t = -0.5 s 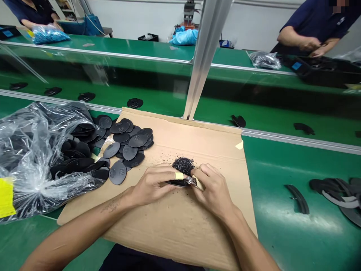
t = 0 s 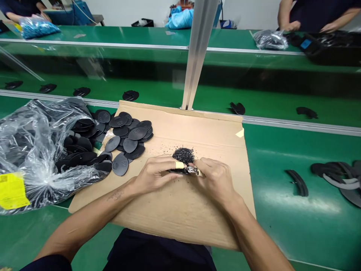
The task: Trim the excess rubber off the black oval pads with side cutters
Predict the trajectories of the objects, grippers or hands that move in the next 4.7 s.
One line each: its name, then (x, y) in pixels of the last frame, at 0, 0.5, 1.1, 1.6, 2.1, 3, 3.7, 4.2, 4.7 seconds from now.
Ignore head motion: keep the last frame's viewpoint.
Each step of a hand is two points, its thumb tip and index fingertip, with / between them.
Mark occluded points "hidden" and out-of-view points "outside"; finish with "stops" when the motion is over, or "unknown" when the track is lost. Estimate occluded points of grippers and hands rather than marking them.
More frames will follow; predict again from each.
side cutters with yellow handles: (195, 171) (193, 166) (190, 169) (200, 161) (184, 181) (192, 166) (191, 168) (196, 162) (199, 173)
black oval pad with curved piece: (179, 171) (177, 169) (174, 170) (177, 158) (177, 165) (178, 169) (176, 171) (177, 163) (184, 163)
left hand: (182, 175)/(186, 168) (182, 173)/(186, 169) (182, 172)/(185, 168) (176, 160)/(178, 146) (171, 160)/(181, 160) (175, 165)/(182, 162) (174, 166)/(183, 164) (173, 162)/(182, 158) (173, 156)/(185, 161)
right hand: (193, 162)/(196, 172) (197, 162)/(194, 165) (190, 166)/(184, 155) (190, 159)/(190, 152) (188, 170)/(181, 171) (194, 161)/(189, 159) (195, 163)/(189, 163) (198, 159)/(193, 157) (199, 164)/(194, 167)

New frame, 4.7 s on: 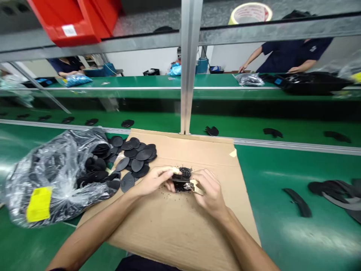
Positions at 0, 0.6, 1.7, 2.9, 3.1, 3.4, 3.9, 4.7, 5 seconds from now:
side cutters with yellow handles: (192, 187) (187, 184) (197, 181) (204, 172) (201, 174) (199, 174) (184, 192) (195, 176) (195, 175)
black oval pad with curved piece: (180, 179) (161, 127) (150, 126) stops
curved black piece: (212, 131) (212, 131) (216, 144) (190, 170) (189, 171) (187, 172) (182, 177) stops
black oval pad: hidden hidden hidden (169, 166) (174, 169) (170, 172) (172, 172) (173, 178) (175, 178)
left hand: (170, 172)/(181, 177) (164, 118)/(161, 119) (215, 144)/(211, 143) (172, 166)/(169, 150) (176, 170)/(173, 163) (172, 169)/(167, 164) (173, 170)/(171, 166) (173, 170)/(174, 174) (174, 172)/(173, 171)
right hand: (192, 179)/(188, 182) (189, 180)/(186, 177) (201, 176)/(198, 165) (190, 169)/(191, 166) (187, 171)/(187, 166) (185, 172)/(185, 168) (187, 180)/(181, 183) (181, 174)/(185, 175) (181, 174)/(187, 176)

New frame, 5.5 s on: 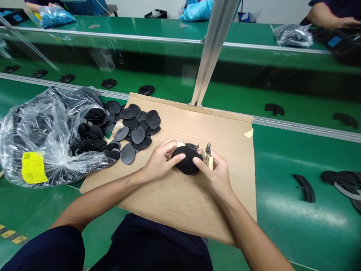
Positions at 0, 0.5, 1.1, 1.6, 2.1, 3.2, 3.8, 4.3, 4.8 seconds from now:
side cutters with yellow handles: (209, 157) (207, 159) (203, 169) (200, 170) (199, 171) (194, 161) (197, 157) (192, 167) (199, 160)
curved black piece: (191, 160) (189, 160) (185, 162) (183, 164) (183, 164) (183, 162) (184, 159) (180, 157) (186, 160)
black oval pad: (186, 159) (184, 159) (179, 161) (178, 164) (178, 163) (178, 161) (179, 158) (176, 157) (181, 159)
left hand: (185, 154)/(185, 149) (184, 155)/(187, 150) (187, 165)/(190, 157) (187, 166)/(187, 159) (186, 167)/(189, 162) (186, 166)/(188, 160) (186, 159)/(187, 152) (177, 151)/(183, 152) (178, 155)/(186, 154)
right hand: (192, 155)/(197, 157) (191, 156)/(196, 158) (189, 164)/(189, 164) (188, 165)/(186, 165) (188, 165)/(186, 166) (196, 160)/(188, 153) (198, 155)/(192, 151) (195, 160)/(188, 160) (201, 156)/(194, 152)

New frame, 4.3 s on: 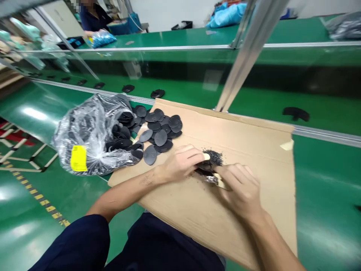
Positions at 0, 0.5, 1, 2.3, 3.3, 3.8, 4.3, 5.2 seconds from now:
side cutters with yellow handles: (217, 180) (224, 173) (223, 175) (242, 176) (226, 175) (218, 176) (223, 178) (243, 172)
curved black piece: (205, 168) (206, 171) (209, 175) (208, 164) (194, 99) (187, 102) stops
black oval pad: (201, 167) (201, 169) (204, 173) (202, 161) (193, 99) (187, 102) stops
curved black piece: (296, 114) (296, 114) (296, 114) (296, 114) (296, 114) (296, 114) (277, 130) (225, 172)
left hand: (200, 161)/(206, 163) (201, 164)/(211, 165) (205, 171)/(212, 169) (209, 165)/(204, 161) (203, 96)/(202, 96) (228, 109)/(216, 119) unknown
right hand: (219, 172)/(212, 171) (226, 169)/(218, 164) (227, 170)/(218, 165) (228, 167)/(227, 160) (229, 172)/(225, 167) (222, 174)/(220, 170) (228, 175)/(224, 169) (230, 163)/(228, 165)

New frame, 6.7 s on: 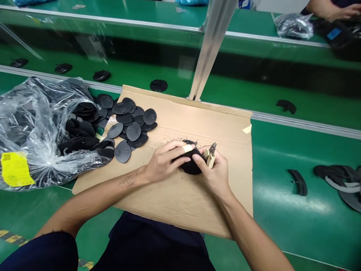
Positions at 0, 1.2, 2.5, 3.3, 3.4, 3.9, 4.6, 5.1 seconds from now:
side cutters with yellow handles: (211, 155) (203, 168) (204, 168) (206, 167) (210, 165) (213, 156) (207, 156) (206, 159)
curved black piece: (193, 162) (182, 159) (185, 159) (184, 159) (179, 161) (183, 165) (181, 165) (185, 163)
black oval pad: (190, 160) (181, 160) (182, 160) (182, 160) (185, 163) (196, 172) (191, 171) (192, 161)
left hand: (190, 157)/(198, 145) (189, 164)/(192, 156) (187, 160)/(193, 154) (189, 166)/(188, 158) (189, 172)/(189, 159) (184, 162)/(190, 162) (184, 158)/(188, 157) (187, 156)/(182, 155)
right hand: (193, 151)/(198, 155) (190, 162)/(188, 162) (191, 161)/(188, 159) (190, 161)/(193, 163) (192, 160)/(196, 162) (197, 162)/(199, 164) (194, 161)/(197, 161) (187, 166)/(190, 150)

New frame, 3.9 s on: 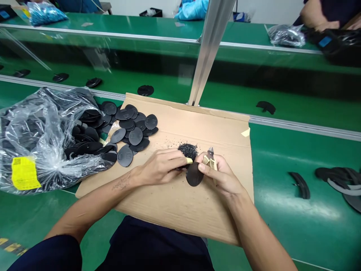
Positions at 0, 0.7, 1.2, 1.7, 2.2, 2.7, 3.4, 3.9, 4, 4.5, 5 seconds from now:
side cutters with yellow handles: (211, 159) (206, 158) (204, 162) (194, 166) (194, 167) (194, 165) (194, 159) (210, 153) (212, 151) (216, 155) (224, 166)
curved black piece: (182, 166) (181, 166) (183, 164) (183, 165) (183, 168) hidden hidden (190, 163) (188, 162) (189, 161) (196, 132)
black oval pad: (195, 174) (191, 173) (191, 163) (186, 164) (186, 166) hidden hidden (201, 156) (202, 156) (207, 154) (216, 162)
left hand: (183, 164)/(189, 165) (183, 161)/(187, 160) (186, 159)/(182, 158) (183, 156)/(182, 156) (178, 157)/(182, 162) (181, 154)/(181, 160) (183, 152)/(183, 156) (192, 151)/(192, 151) (195, 152)/(195, 151) (199, 152)/(199, 151) (206, 123)/(205, 117)
right hand: (196, 164)/(198, 166) (193, 163)/(196, 164) (187, 168)/(189, 153) (177, 172)/(184, 151) (182, 166)/(186, 149) (183, 163)/(184, 150) (185, 157)/(186, 149) (205, 150)/(193, 146) (208, 146)/(196, 145) (201, 152)/(199, 144) (222, 145)/(212, 148)

